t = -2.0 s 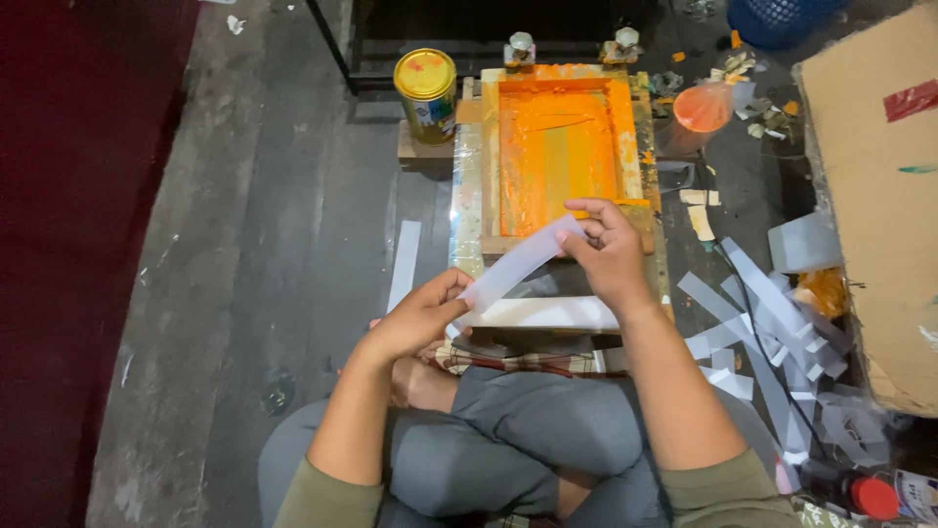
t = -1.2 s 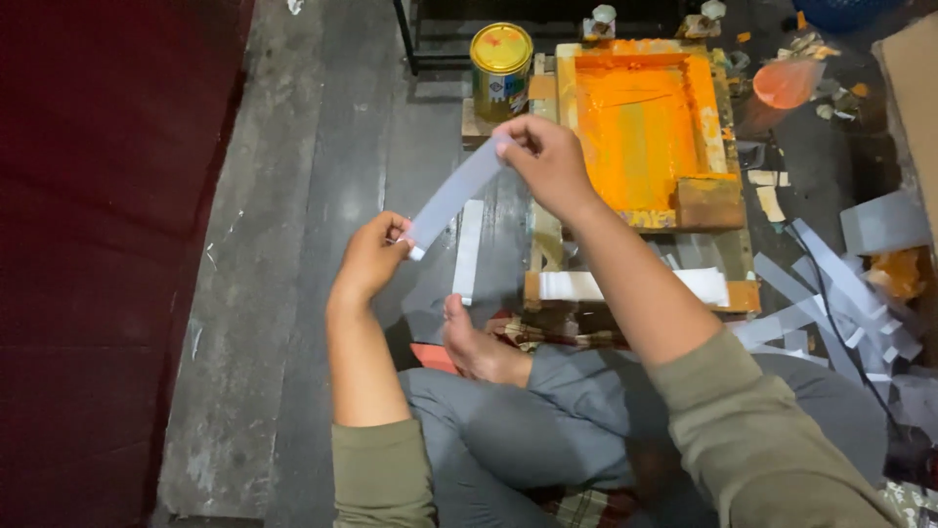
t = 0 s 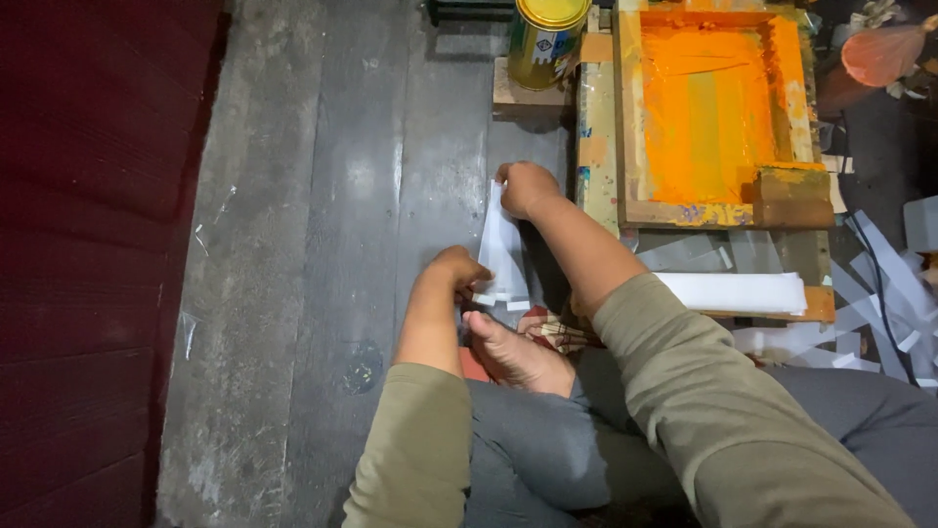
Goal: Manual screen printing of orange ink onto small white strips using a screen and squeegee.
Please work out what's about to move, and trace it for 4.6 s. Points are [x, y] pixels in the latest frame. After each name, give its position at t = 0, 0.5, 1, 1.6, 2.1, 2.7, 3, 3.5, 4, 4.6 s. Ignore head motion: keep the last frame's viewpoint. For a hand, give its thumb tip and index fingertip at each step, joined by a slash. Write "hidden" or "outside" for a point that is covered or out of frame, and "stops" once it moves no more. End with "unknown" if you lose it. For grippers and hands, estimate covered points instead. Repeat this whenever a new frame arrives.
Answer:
translucent white strip: [492, 242] [497, 230] [495, 230] [495, 225] [483, 217] [482, 215] [483, 215] stops
translucent white strip: [511, 264] [507, 253] [504, 247] [498, 238] [499, 233] [499, 228] [499, 227] [491, 222] stops
left hand: [487, 279]/[474, 280] [498, 285]/[480, 274] [512, 277]/[478, 254] [509, 265]/[474, 242] [475, 264]/[463, 236] [469, 263]/[467, 232] [468, 258]/[468, 221] [470, 257]/[464, 214] stops
right hand: [509, 192]/[501, 184] [512, 198]/[504, 186] [503, 194]/[500, 179] [506, 194]/[511, 176] [505, 193]/[508, 177] [506, 191]/[511, 178] [507, 191]/[511, 172] [508, 191]/[510, 172] [506, 191]/[504, 171] [502, 181]/[505, 156]

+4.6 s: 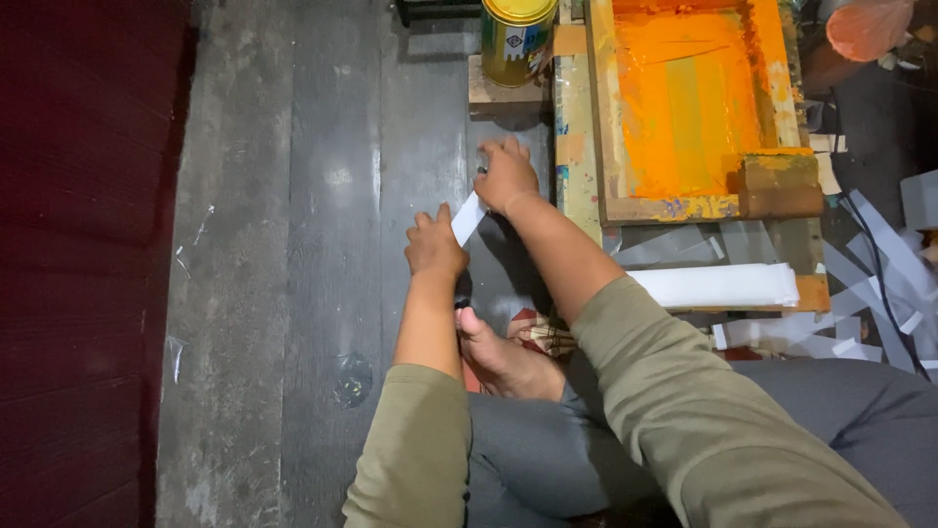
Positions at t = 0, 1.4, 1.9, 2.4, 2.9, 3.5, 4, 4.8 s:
translucent white strip: [466, 220] [611, 260] stops
translucent white strip: hidden [706, 301] [669, 294] [670, 297] [700, 264] [656, 240] [650, 252] [724, 260]
left hand: [452, 253]/[442, 208] [649, 335]/[660, 267] [625, 337]/[625, 284] [635, 325]/[638, 288] [645, 312]/[632, 261] [612, 274]/[599, 246] [619, 275]/[605, 255] [636, 291]/[624, 265]
right hand: [480, 177]/[483, 150] [784, 275]/[768, 237] [724, 310]/[709, 267] [719, 313]/[708, 276] [755, 271]/[748, 228] [764, 263]/[815, 186] [655, 271]/[626, 266] [669, 269]/[650, 255]

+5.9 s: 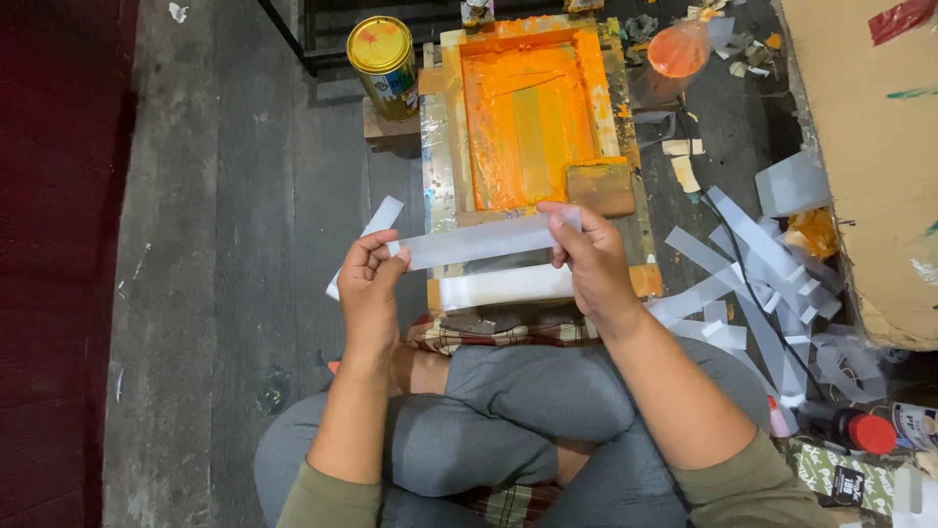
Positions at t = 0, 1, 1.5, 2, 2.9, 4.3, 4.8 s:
translucent white strip: [481, 241] [468, 232] [445, 252] [421, 276] [436, 265] [480, 237] [483, 235]
left hand: [407, 254]/[396, 234] [377, 237]/[371, 221] [429, 251]/[430, 223] [490, 279]/[479, 253] [458, 260]/[450, 253] [408, 245]/[397, 231] [407, 242]/[399, 234]
right hand: [552, 214]/[542, 201] [550, 221]/[537, 205] [525, 242]/[514, 224] [490, 273]/[478, 249] [507, 263]/[494, 244] [557, 226]/[548, 211] [560, 222]/[559, 205]

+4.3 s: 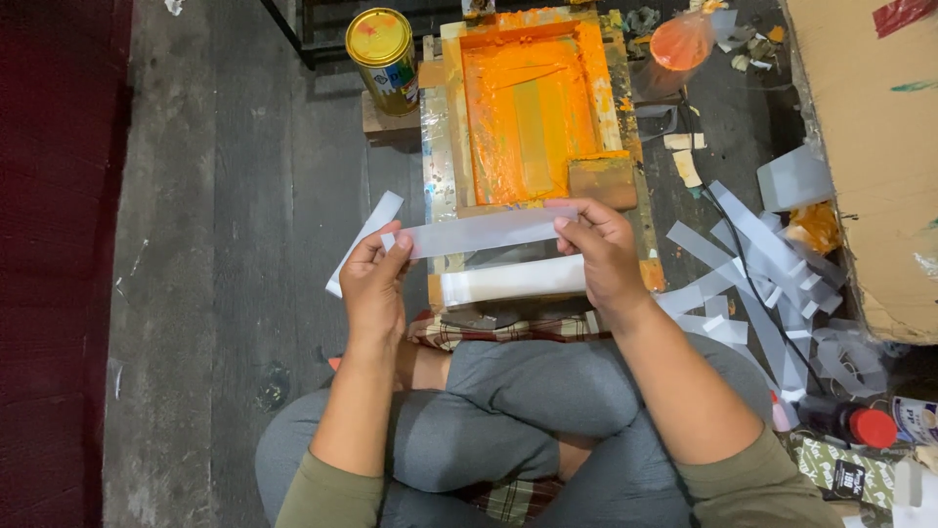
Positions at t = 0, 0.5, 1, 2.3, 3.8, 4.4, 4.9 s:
translucent white strip: [481, 232] [483, 229] [487, 222] [492, 220] [540, 248] [481, 232] [469, 222]
left hand: [408, 240]/[397, 226] [407, 236]/[399, 228] [403, 239]/[399, 228] [416, 244]/[402, 228] [457, 264]/[445, 252] [400, 244]/[388, 230] [391, 239]/[377, 228]
right hand: [558, 220]/[549, 205] [561, 217]/[560, 199] [562, 214]/[565, 198] [567, 214]/[585, 175] [525, 243]/[514, 225] [548, 224]/[540, 205] [563, 219]/[544, 218]

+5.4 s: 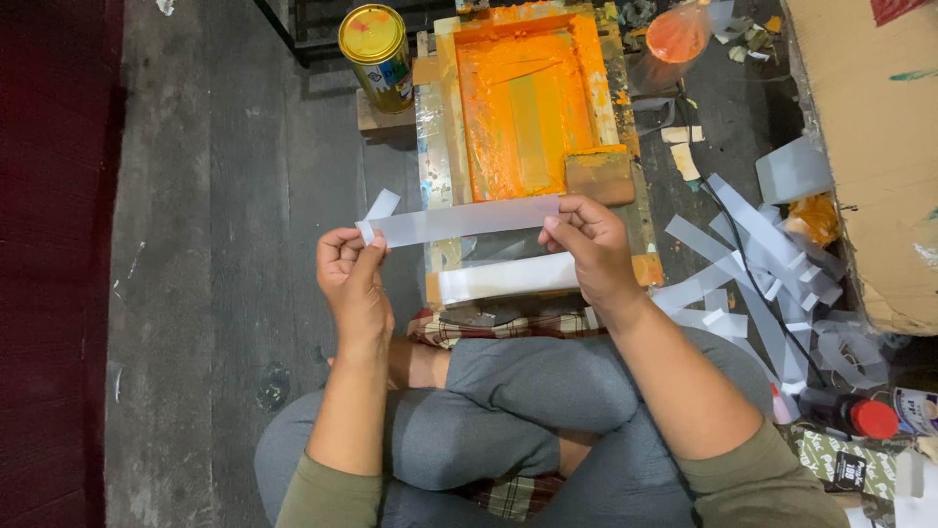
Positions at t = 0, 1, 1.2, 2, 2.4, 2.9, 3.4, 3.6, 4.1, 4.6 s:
translucent white strip: [460, 220] [447, 245] [436, 257] [448, 248] [449, 255] [475, 277] [520, 252] [540, 268] [535, 311] [532, 309]
left hand: [382, 235]/[357, 229] [361, 256]/[395, 209] [455, 270]/[456, 226] [413, 245]/[408, 230] [416, 253]/[410, 238] [430, 279]/[430, 260] [463, 308]/[458, 296] [498, 329]/[490, 303] [502, 345]/[495, 320] [495, 349]/[496, 322]
right hand: [549, 220]/[543, 210] [541, 240]/[535, 222] [515, 247]/[511, 240] [527, 237]/[528, 231] [537, 233]/[545, 191] [535, 257]/[526, 219] [558, 180]/[564, 131] [567, 178]/[555, 140] [574, 221]/[574, 152] [578, 212]/[575, 149]

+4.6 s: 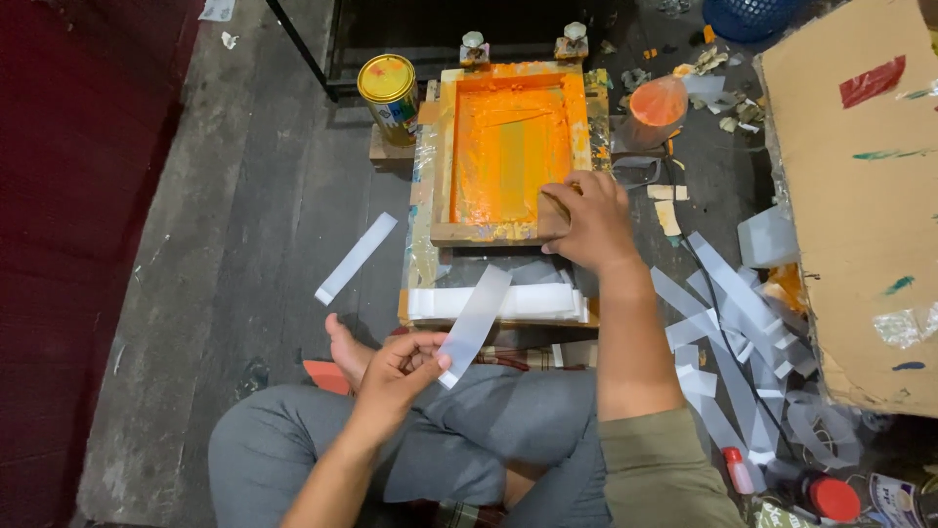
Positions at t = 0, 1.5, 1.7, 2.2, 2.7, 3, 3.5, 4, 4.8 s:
translucent white strip: [473, 324] [504, 211] [504, 211] hidden hidden hidden hidden hidden hidden
wooden printing screen with orange ink: [511, 157] [502, 116] [504, 126] [506, 153] [509, 161] stops
wooden squeegee: [553, 214] [564, 133] [559, 155] [548, 213] [556, 224] [536, 175] [506, 170] [502, 215] [507, 181]
left hand: [444, 364]/[449, 339] [486, 271]/[484, 245] [443, 288]/[448, 262] [451, 311]/[445, 272] [455, 321]/[451, 269] stops
right hand: [548, 250]/[547, 192] [538, 178]/[566, 130] [539, 197]/[558, 142] [544, 247]/[537, 190] [556, 253]/[544, 207] [544, 184]/[527, 175] [517, 183]/[500, 157] [518, 223]/[498, 211] [515, 194]/[503, 167]

